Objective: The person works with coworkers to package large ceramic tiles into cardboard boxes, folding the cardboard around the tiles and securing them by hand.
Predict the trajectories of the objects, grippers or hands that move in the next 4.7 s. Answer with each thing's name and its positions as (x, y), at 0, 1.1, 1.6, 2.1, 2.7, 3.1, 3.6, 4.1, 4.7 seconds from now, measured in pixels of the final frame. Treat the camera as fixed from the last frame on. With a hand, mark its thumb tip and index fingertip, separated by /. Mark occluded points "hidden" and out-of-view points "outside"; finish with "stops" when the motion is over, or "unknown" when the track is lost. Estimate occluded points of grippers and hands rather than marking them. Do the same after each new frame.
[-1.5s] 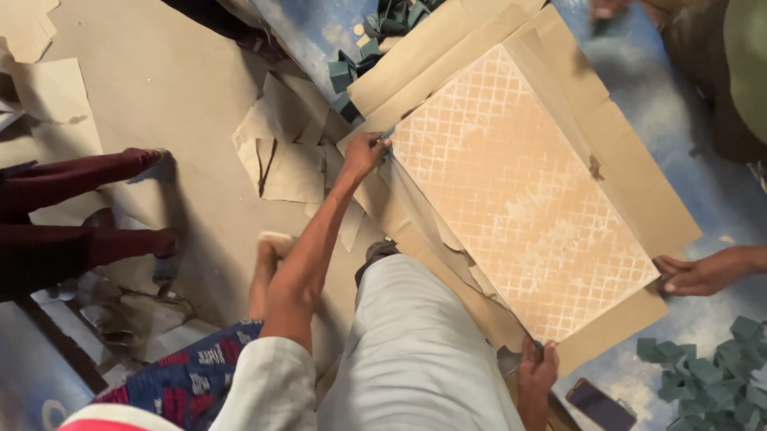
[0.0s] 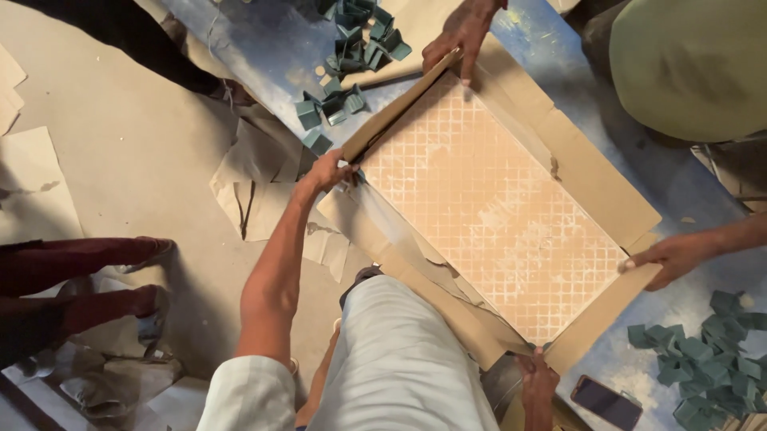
stack of beige ceramic tiles: (491, 210) (507, 197) (493, 217) (490, 226) (518, 250) (525, 214) (654, 175) stops
yellow cardboard tile box: (491, 215) (505, 208) (485, 228) (480, 220) (482, 238) (478, 192) (638, 70) stops
left hand: (359, 170)/(351, 163) (371, 165)/(352, 171) (375, 171)/(352, 173) (357, 146)/(351, 169) (408, 278)/(430, 256) (435, 252)/(447, 230) (501, 360)/(510, 344) (588, 379)/(588, 366) (705, 385)/(673, 382)
right hand: (539, 351)/(542, 350) (543, 340)/(532, 342) (538, 352)/(521, 356) (531, 371)/(523, 359) (522, 364)/(509, 350) (566, 417)/(565, 413) outside outside outside

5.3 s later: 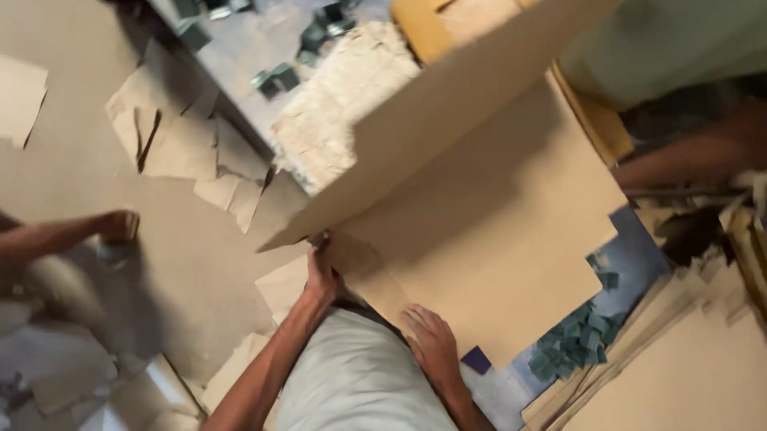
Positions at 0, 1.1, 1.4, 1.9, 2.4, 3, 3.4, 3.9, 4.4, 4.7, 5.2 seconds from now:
flat die-cut cardboard sheet: (455, 215) (390, 83) (393, 81) (372, 77) (420, 22) (454, 67) stops
green plastic corner protector: hidden hidden hidden hidden hidden hidden (555, 262) (541, 248) (538, 277) (483, 271) (478, 267)
green plastic corner protector: hidden hidden hidden hidden hidden hidden hidden hidden hidden (474, 272) (472, 220)
left hand: (330, 238)/(337, 230) (305, 147)/(280, 116) (364, 139)/(314, 132) (356, 138)/(304, 128) (357, 86)/(300, 66) (336, 149)/(304, 123) (324, 300)/(305, 287) (372, 298)/(361, 282) (480, 329)/(491, 302) (480, 305)/(505, 290) (477, 279)/(482, 256)
right hand: (408, 337)/(405, 312) (397, 171)/(409, 138) (390, 183)/(404, 142) (382, 174)/(393, 138) (401, 301)/(395, 297) (480, 300)/(474, 297) (537, 251)/(528, 263) (543, 255)/(536, 248) (547, 274)/(544, 272) (485, 268)/(478, 271) (474, 213)/(479, 218)

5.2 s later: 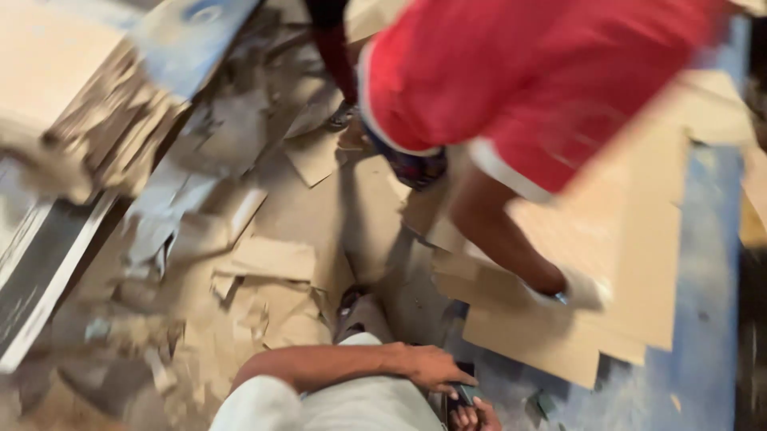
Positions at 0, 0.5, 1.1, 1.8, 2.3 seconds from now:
green plastic corner protector: (463, 385) (426, 305) (340, 306) (341, 352) (376, 371)
green plastic corner protector: (467, 400) (449, 315) (385, 310) (355, 358) outside
left hand: (451, 392)/(475, 383) (421, 313)/(428, 304) (341, 315)/(350, 306) (346, 339)/(344, 341) (373, 360)/(370, 359)
right hand: (476, 396)/(475, 405) (461, 299)/(455, 311) (385, 303)/(392, 303) (354, 351)/(365, 340) outside/(388, 430)

